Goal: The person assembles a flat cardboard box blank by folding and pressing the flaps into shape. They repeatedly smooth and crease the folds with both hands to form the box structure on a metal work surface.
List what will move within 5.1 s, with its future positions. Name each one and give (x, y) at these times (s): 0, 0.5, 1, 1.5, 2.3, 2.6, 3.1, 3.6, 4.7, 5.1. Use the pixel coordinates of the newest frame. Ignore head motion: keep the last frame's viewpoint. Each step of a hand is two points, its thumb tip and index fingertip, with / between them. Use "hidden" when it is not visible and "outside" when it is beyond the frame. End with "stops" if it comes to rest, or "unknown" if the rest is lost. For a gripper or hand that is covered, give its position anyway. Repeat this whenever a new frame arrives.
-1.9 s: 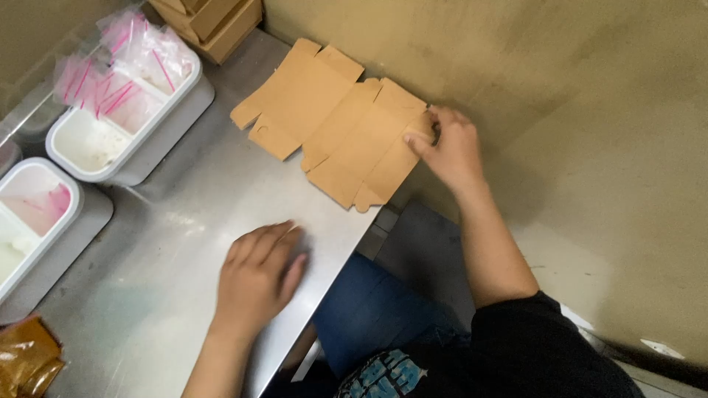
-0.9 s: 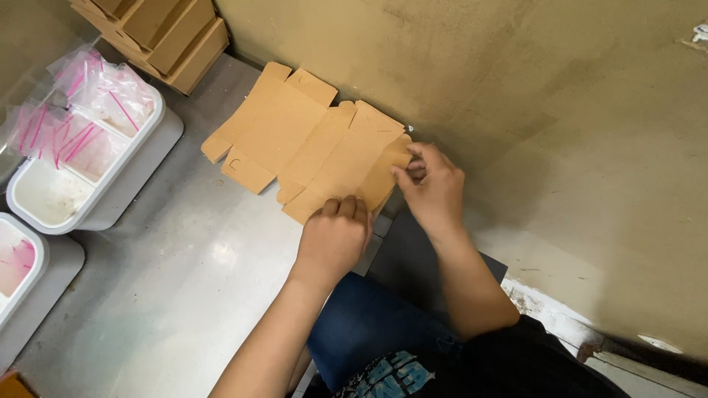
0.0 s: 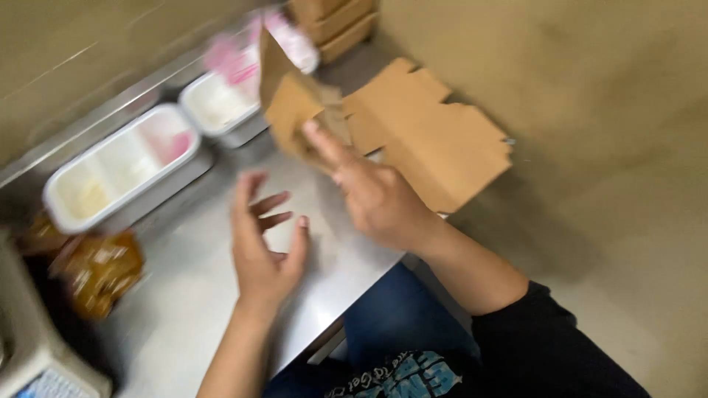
flat brown cardboard box blank: (299, 107) (236, 253) (216, 258) (221, 261) (216, 254) (221, 251) stops
left hand: (301, 219)/(247, 176) (238, 342)/(206, 299) (232, 342)/(228, 329) (237, 345)/(229, 341) (220, 332)/(196, 313) (219, 331)/(211, 310) stops
right hand: (336, 172)/(312, 131) (250, 335)/(230, 330) (266, 317)/(260, 314) (264, 309)/(264, 310) (255, 284)/(254, 275) (264, 278)/(251, 266) (270, 278)/(260, 242) (237, 308)/(220, 273) (273, 273)/(255, 234) (267, 286)/(247, 252)

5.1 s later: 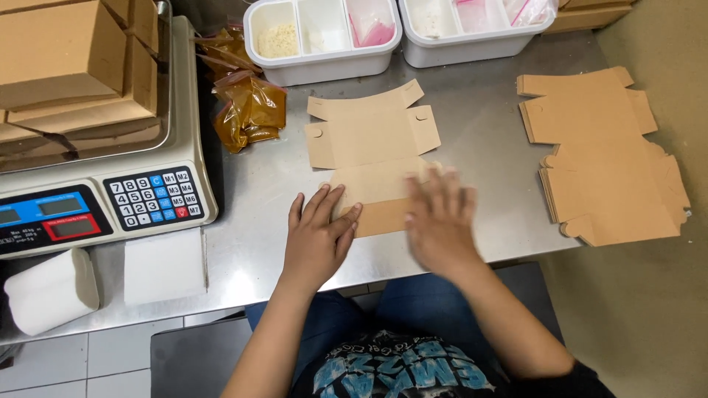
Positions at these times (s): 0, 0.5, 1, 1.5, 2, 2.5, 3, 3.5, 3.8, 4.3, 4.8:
flat brown cardboard box blank: (377, 164) (378, 163) (380, 163) (378, 170) (377, 169) (401, 168) (396, 162) (392, 161) (390, 159) (391, 150) (385, 156)
left hand: (355, 225)/(361, 211) (355, 226)/(359, 213) (355, 227)/(362, 211) (353, 232)/(362, 214) (361, 238)/(350, 234) (381, 193)/(369, 181) (358, 165)/(355, 137) (351, 158)/(342, 134) (355, 186)/(356, 159) (352, 220)/(364, 203) (349, 221)/(363, 202)
right hand: (410, 218)/(409, 180) (363, 228)/(356, 190) (458, 196)/(466, 158) (459, 201)/(463, 165) (456, 206)/(460, 169) (438, 202)/(446, 148) (428, 162)/(435, 121) (430, 148)/(440, 123) (431, 150)/(441, 120) (362, 191)/(360, 154) (430, 182)/(441, 142)

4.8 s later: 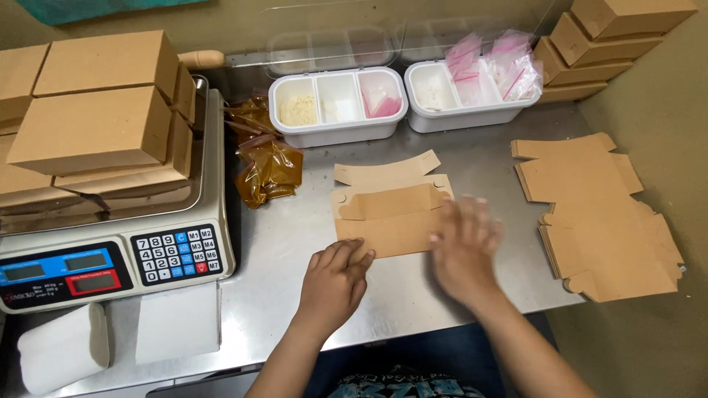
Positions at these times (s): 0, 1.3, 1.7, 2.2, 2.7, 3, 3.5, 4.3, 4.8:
left hand: (361, 274)/(374, 255) (361, 274)/(376, 256) (362, 274)/(376, 256) (364, 273)/(374, 257) (365, 272)/(376, 258) (363, 273)/(377, 257) (365, 272)/(376, 258) (352, 265)/(353, 238) (344, 253)/(338, 221)
right hand: (436, 236)/(446, 199) (425, 235)/(437, 198) (420, 241)/(421, 204) (389, 245)/(388, 207) (385, 243)/(384, 205) (419, 238)/(423, 203) (382, 246)/(382, 210) (415, 253)/(387, 177) (429, 251)/(403, 182)

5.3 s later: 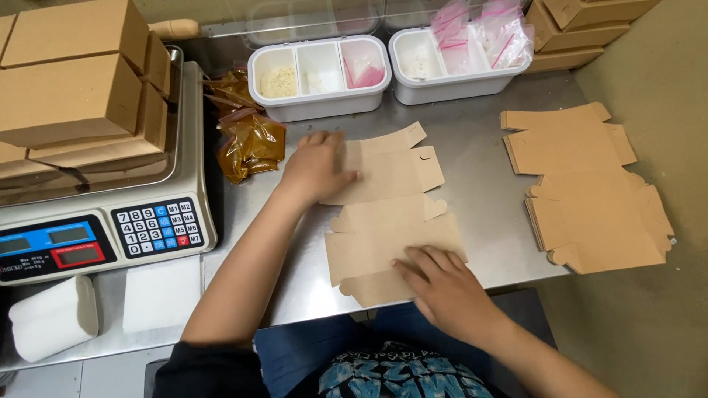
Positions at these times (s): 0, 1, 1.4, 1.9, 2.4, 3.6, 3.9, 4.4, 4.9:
flat brown cardboard box blank: (387, 214) (383, 183) (391, 200) (383, 208) (377, 215) (383, 213) stops
left hand: (358, 176)/(341, 133) (333, 144)/(348, 126) (337, 196)/(366, 190) (371, 269)/(372, 221) (383, 278)/(378, 225) (386, 277)/(381, 222) stops
right hand: (415, 298)/(396, 263) (360, 267)/(370, 202) (359, 253)/(372, 202) (399, 269)/(396, 271) (379, 162)/(392, 127) (353, 166)/(359, 128) (422, 152)/(436, 117) (408, 156)/(413, 123) (353, 170)/(353, 136)

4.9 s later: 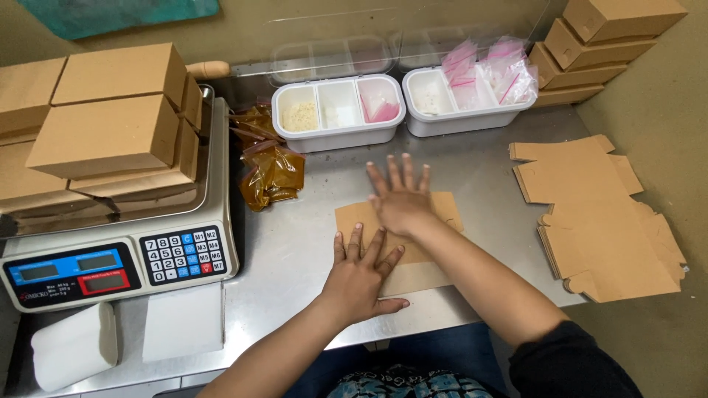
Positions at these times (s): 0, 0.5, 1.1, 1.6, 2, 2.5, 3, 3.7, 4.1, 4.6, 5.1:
left hand: (408, 303)/(399, 250) (408, 303)/(399, 250) (407, 303)/(400, 248) (407, 304)/(400, 249) (407, 303)/(402, 249) (408, 304)/(402, 248) (407, 304)/(400, 249) (400, 288)/(398, 249) (376, 290)/(377, 231) (372, 278)/(376, 232) (380, 241)/(380, 221)
right hand: (371, 199)/(370, 167) (368, 191)/(372, 159) (383, 184)/(388, 150) (435, 185)/(441, 153) (372, 194)/(368, 161) (352, 196)/(354, 163) (410, 181)/(420, 146) (436, 205)/(442, 158) (439, 284)/(421, 212) (424, 275)/(411, 221) (424, 221)/(422, 221)

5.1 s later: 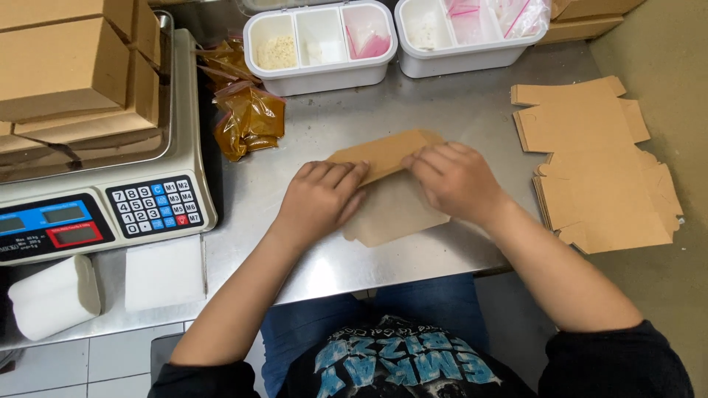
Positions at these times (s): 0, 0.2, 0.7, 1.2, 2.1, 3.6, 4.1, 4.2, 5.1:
flat brown cardboard box blank: (389, 188) (399, 209) (388, 207) stops
left hand: (364, 190)/(365, 167) (352, 163)/(358, 158) (338, 140)/(344, 137) (356, 170)/(348, 161) (350, 208)/(353, 161) (351, 206)/(353, 160) (351, 207)/(352, 162) (351, 208)/(353, 162) (342, 208)/(338, 164)
right hand: (412, 167)/(410, 167) (426, 142)/(412, 142) (392, 138)/(387, 135) (346, 131)/(366, 104) (380, 127)/(393, 90) (362, 117)/(381, 77) (391, 122)/(404, 81) (346, 128)/(357, 87) (359, 133)/(365, 96)

